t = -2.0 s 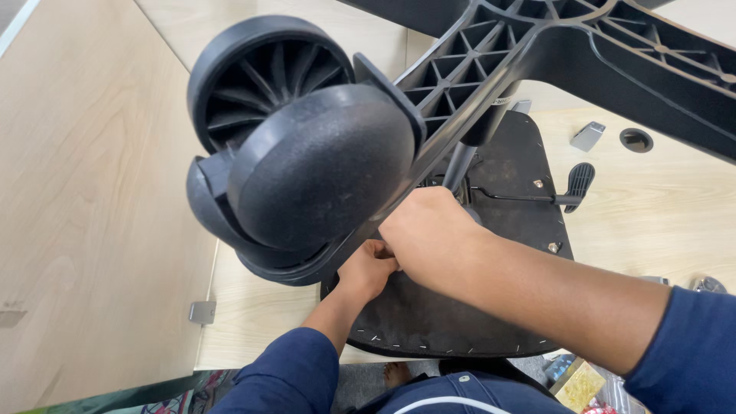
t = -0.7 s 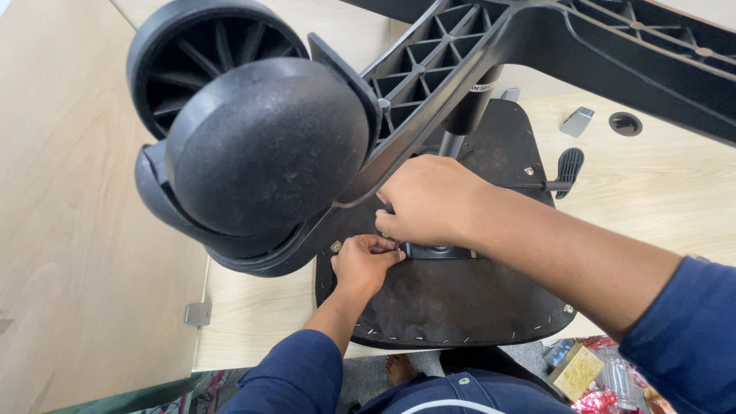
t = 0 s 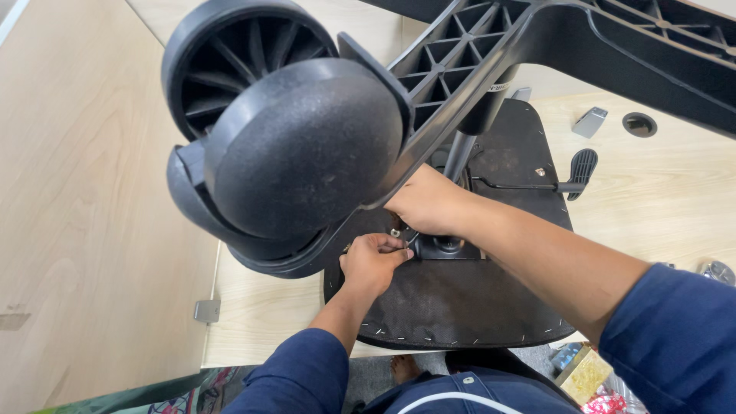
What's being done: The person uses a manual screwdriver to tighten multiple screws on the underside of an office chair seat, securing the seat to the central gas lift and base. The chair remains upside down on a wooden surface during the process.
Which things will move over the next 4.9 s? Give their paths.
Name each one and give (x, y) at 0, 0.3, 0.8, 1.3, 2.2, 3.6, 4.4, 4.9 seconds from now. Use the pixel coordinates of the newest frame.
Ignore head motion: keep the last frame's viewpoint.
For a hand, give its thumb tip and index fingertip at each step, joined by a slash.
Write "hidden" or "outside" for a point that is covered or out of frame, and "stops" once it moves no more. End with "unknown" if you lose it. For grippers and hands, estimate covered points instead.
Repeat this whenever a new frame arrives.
black-handled screwdriver: (414, 233) (417, 213) (419, 217) (408, 220) (407, 217) (403, 229) (407, 225) (396, 220)
right hand: (372, 195)/(374, 206) (403, 162)/(391, 183) (402, 173)/(383, 180) (385, 190)/(373, 189) (403, 182)/(391, 204) (396, 202)/(385, 220) (402, 198)/(388, 214) (370, 218)/(374, 222)

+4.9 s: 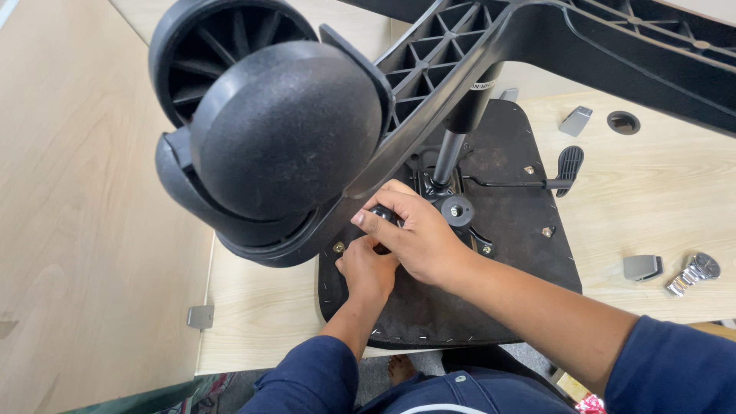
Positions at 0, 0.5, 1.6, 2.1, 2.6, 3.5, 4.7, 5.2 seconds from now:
black-handled screwdriver: (384, 221) (408, 206) (418, 189) (408, 189) (397, 190) (397, 199) (371, 198) (370, 200)
silver screw: hidden (405, 250) (393, 234) (396, 234) (398, 234) (399, 239) hidden hidden
right hand: (359, 219)/(363, 223) (391, 174)/(383, 184) (434, 138)/(423, 154) (415, 154)/(399, 161) (371, 179)/(377, 183) (359, 191)/(386, 196) (348, 208)/(351, 207) (362, 193)/(359, 210)

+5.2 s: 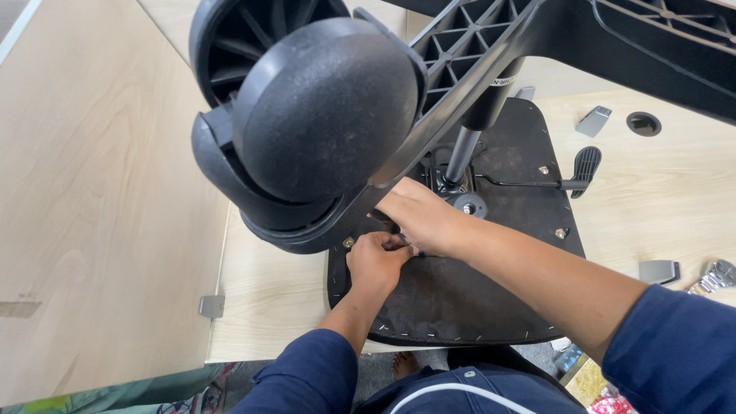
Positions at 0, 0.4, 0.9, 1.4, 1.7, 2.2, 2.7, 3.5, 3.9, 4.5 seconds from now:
black-handled screwdriver: (383, 203) (382, 204) (394, 189) (407, 205) (405, 220) hidden hidden (392, 210) stops
left hand: (418, 250)/(403, 251) (416, 250)/(401, 251) (415, 249)/(404, 244) (418, 251)/(405, 249) (418, 251)/(404, 251) (413, 248)/(403, 249) (415, 250)/(406, 251) (414, 251)/(407, 247) (413, 246)/(405, 246) (368, 195)/(385, 187)
right hand: (375, 195)/(371, 212) (353, 226)/(362, 216) (372, 198)/(373, 192) (392, 171)/(386, 195) (383, 201)/(403, 224) (364, 219)/(387, 232) (361, 189)/(374, 210) (372, 181)/(371, 187) (376, 177)/(366, 186) (371, 186)/(365, 176)

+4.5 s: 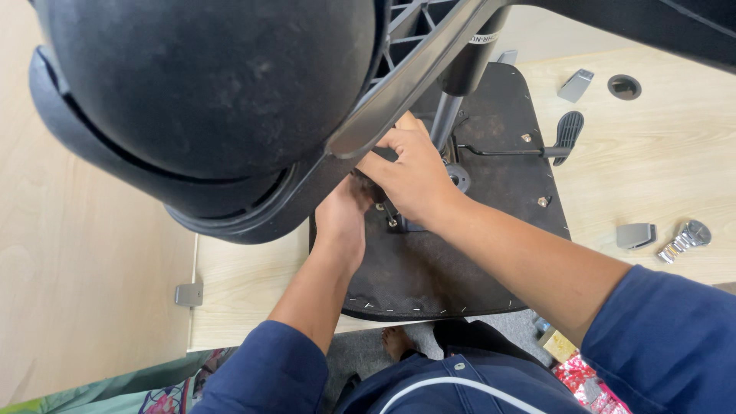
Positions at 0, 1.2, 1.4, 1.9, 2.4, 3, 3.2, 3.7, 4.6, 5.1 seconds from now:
black-handled screwdriver: (373, 189) (386, 169) (393, 176) (387, 194) (389, 182) (405, 192) (405, 179) (392, 178) (400, 181) (387, 179)
left hand: (350, 169)/(368, 161) (383, 125)/(395, 165) (392, 128)/(404, 163) (355, 112)/(374, 156) (382, 104)/(385, 139) (385, 95)/(396, 142) (405, 101)/(408, 156) (367, 111)/(379, 152) (384, 107)/(373, 156) (365, 119)/(386, 153)
right hand: (349, 157)/(344, 147) (415, 179)/(427, 185) (417, 180)/(429, 185) (418, 178)/(430, 184) stops

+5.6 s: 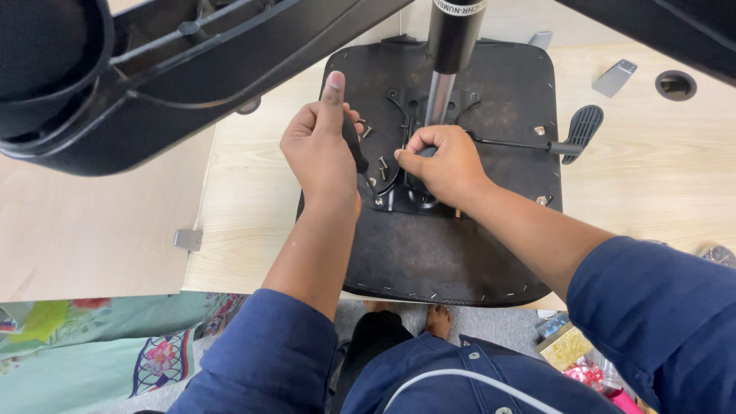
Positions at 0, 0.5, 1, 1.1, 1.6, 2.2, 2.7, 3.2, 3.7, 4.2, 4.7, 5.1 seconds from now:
black-handled screwdriver: (357, 154) (348, 157) (363, 127) (360, 128) (377, 152) (366, 147) (349, 152) (353, 156) (365, 159) (349, 161) (351, 152) (340, 154)
left hand: (333, 77)/(347, 118) (326, 100)/(333, 127) (377, 102)/(379, 121) (372, 98)/(382, 118) (382, 101)/(382, 128) (348, 80)/(363, 112) (326, 90)/(344, 122) (331, 78)/(341, 118) (334, 97)/(372, 136) (339, 108)/(344, 132) (315, 70)/(351, 118) (325, 91)/(333, 125)

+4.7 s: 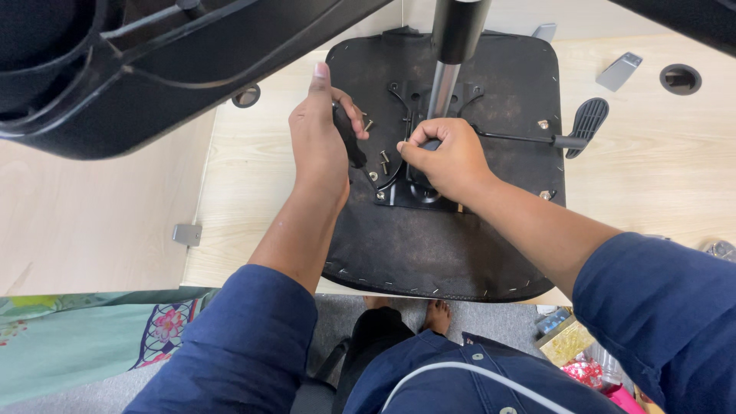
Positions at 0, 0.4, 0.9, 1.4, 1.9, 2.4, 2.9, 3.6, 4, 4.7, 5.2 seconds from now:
black-handled screwdriver: (351, 147) (340, 149) (359, 143) (364, 151) (358, 146) (362, 147) (353, 150) (360, 144) (350, 146) (342, 157) (335, 135)
left hand: (315, 62)/(351, 112) (325, 84)/(333, 119) (320, 68)/(359, 111) (363, 82)/(364, 124) (347, 65)/(352, 104) (333, 81)/(357, 113) (344, 101)/(352, 121) (341, 86)/(360, 111) (333, 91)/(345, 101) (331, 91)/(331, 126) (357, 97)/(352, 134)

